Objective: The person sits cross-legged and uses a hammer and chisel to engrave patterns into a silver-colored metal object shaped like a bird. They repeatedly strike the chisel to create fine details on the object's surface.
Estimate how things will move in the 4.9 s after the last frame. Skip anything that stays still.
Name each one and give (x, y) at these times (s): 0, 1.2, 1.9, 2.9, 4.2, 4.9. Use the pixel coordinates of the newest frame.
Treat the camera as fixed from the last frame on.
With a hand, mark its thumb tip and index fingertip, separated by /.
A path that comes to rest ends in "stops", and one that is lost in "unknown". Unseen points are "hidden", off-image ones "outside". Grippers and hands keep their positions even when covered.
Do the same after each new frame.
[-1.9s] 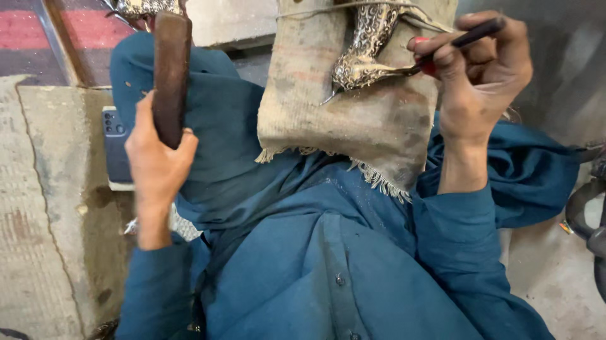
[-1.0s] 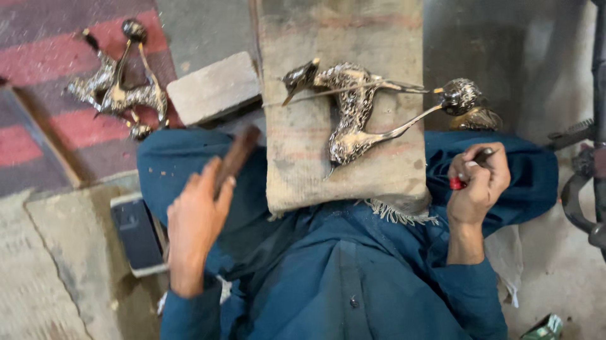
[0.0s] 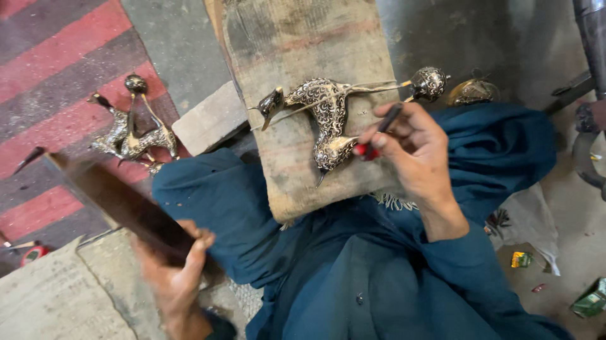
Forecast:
dark wooden mallet stick: (151, 227) (231, 112) (245, 98) (197, 168) (230, 158) (231, 150)
small dark metal chisel: (383, 127) (324, 125) (323, 124) (344, 112) (305, 124) (307, 121)
left hand: (204, 237)/(165, 215) (220, 148)/(231, 76) (213, 127)/(243, 63) (230, 184)/(204, 160) (211, 187)/(216, 135) (218, 174)/(210, 124)
right hand: (376, 138)/(378, 116) (322, 130)/(320, 109) (321, 132)/(318, 112) (341, 124)/(336, 109) (310, 133)/(295, 116) (311, 133)/(301, 115)

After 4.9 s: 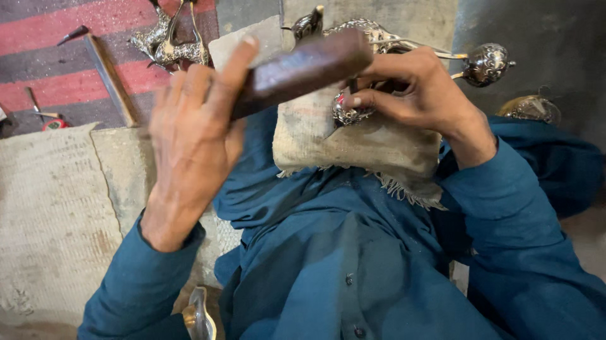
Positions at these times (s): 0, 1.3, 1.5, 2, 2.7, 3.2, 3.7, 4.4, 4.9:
dark wooden mallet stick: (260, 90) (255, 90) (252, 89) (249, 89) (262, 84) (239, 74) (238, 86) (218, 112) (240, 142)
small dark metal chisel: (353, 89) (351, 96) (351, 96) (351, 92) (355, 95) (353, 93) (351, 88) (406, 75) (363, 86)
left hand: (238, 113)/(248, 47) (223, 113)/(248, 54) (222, 112)/(251, 51) (246, 127)/(237, 62) (237, 107)/(250, 47) (227, 107)/(249, 50) (241, 117)/(227, 55) (236, 138)/(214, 103) (261, 159)/(241, 141)
right hand: (353, 103)/(349, 80) (356, 108)/(347, 90) (354, 108)/(345, 92) (352, 105)/(345, 80) (356, 106)/(348, 83) (356, 106)/(347, 84) (354, 99)/(346, 77) (393, 88)/(384, 74) (362, 97)/(356, 73)

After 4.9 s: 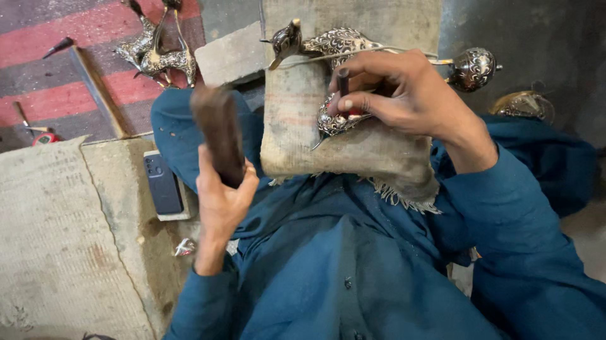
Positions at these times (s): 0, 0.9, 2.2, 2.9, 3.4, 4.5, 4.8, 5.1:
dark wooden mallet stick: (225, 151) (257, 86) (247, 64) (240, 78) (231, 174) (249, 166) stops
small dark metal chisel: (344, 93) (343, 86) (348, 83) (347, 79) (489, 73) (468, 152) hidden hidden
thin beige string: (346, 54) (346, 54) (346, 54) (346, 54) (346, 54) (346, 54) (346, 54) (362, 54)
left hand: (248, 168)/(227, 150) (240, 126)/(241, 45) (236, 102)/(233, 25) (224, 108)/(238, 42) (251, 193)/(236, 168) (260, 122)/(262, 83) (318, 81)/(304, 7) (323, 91)/(314, 82)
right hand: (344, 104)/(336, 80) (343, 99)/(335, 71) (347, 99)/(342, 78) (353, 86)/(344, 68) (481, 76)/(487, 64) (475, 116)/(464, 107) (495, 105)/(478, 105) (467, 102)/(503, 46)

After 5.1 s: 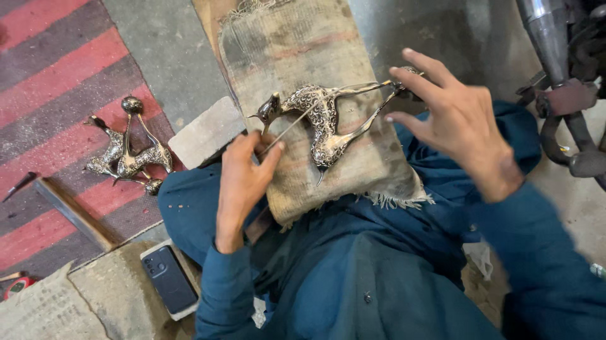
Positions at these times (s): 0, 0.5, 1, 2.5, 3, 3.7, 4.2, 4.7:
dark wooden mallet stick: (257, 227) (257, 227) (257, 227) (257, 227) (257, 227) (257, 227) (260, 229) (166, 218)
small dark metal chisel: hidden hidden hidden hidden (400, 107) (394, 53) (328, 65) (313, 82)
engraved metal deer figurine: (324, 120) (315, 120) (294, 119) (291, 110) (291, 117) (293, 129) stops
thin beige string: (303, 115) (342, 150) (329, 140) (305, 143) (314, 152) (299, 142) stops
left hand: (280, 148)/(269, 144) (321, 191)/(313, 186) (339, 187)/(299, 150) (285, 192)/(273, 169) (279, 163)/(274, 152) (229, 181)/(222, 177) (271, 241)/(251, 230) (215, 235)/(180, 223)
right hand: (394, 119)/(398, 75) (380, 158)/(409, 135) (363, 141)/(351, 115) (364, 88)/(366, 80) (378, 92)/(383, 87) (388, 58)/(383, 50) (327, 74)/(320, 52) (315, 92)/(303, 73)

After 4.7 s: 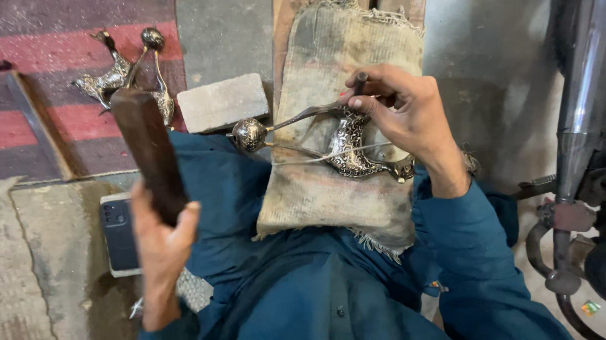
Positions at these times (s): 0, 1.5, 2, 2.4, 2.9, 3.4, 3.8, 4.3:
dark wooden mallet stick: (156, 170) hidden hidden hidden (245, 138) (265, 127) hidden hidden
small dark metal chisel: (358, 92) (355, 89) (356, 90) (357, 92) (363, 85) (369, 87) stops
left hand: (194, 201)/(162, 175) (243, 119)/(263, 59) (244, 115)/(260, 56) (242, 115)/(258, 53) (236, 120)/(248, 55) (250, 138)/(246, 66) (248, 120)/(279, 56) (254, 102)/(279, 34)
right hand: (355, 102)/(352, 79) (353, 99)/(348, 78) (356, 97)/(349, 74) (355, 96)/(349, 74) (361, 93)/(353, 71) (364, 91)/(368, 72) (364, 94)/(371, 77) (365, 90)/(367, 72)

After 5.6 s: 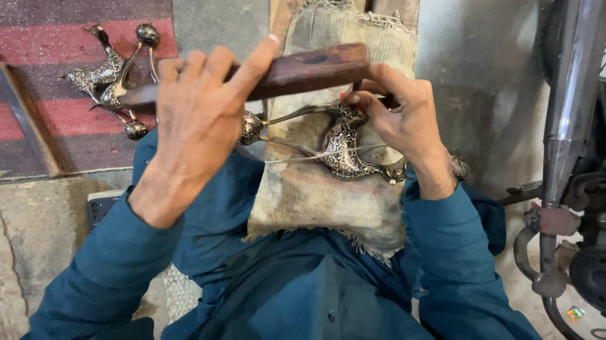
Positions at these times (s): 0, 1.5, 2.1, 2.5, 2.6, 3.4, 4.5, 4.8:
dark wooden mallet stick: (251, 81) (267, 73) (183, 113) (184, 151) (184, 141) (270, 67) (252, 71) (256, 67)
small dark metal chisel: (356, 89) (360, 87) (425, 80) (367, 93) (366, 94) (363, 92) (357, 91) (356, 88)
left hand: (241, 89)/(264, 34) (240, 92)/(271, 31) (206, 147)/(170, 103) (206, 169)/(183, 147) (206, 164)/(182, 138) (248, 105)/(269, 26) (235, 74)/(287, 23) (246, 90)/(282, 23)
right hand: (359, 91)/(352, 70) (360, 91)/(358, 69) (419, 77)/(428, 68) (364, 100)/(367, 79) (361, 100)/(365, 79) (360, 98)/(362, 82) (352, 99)/(356, 78) (353, 99)/(356, 78)

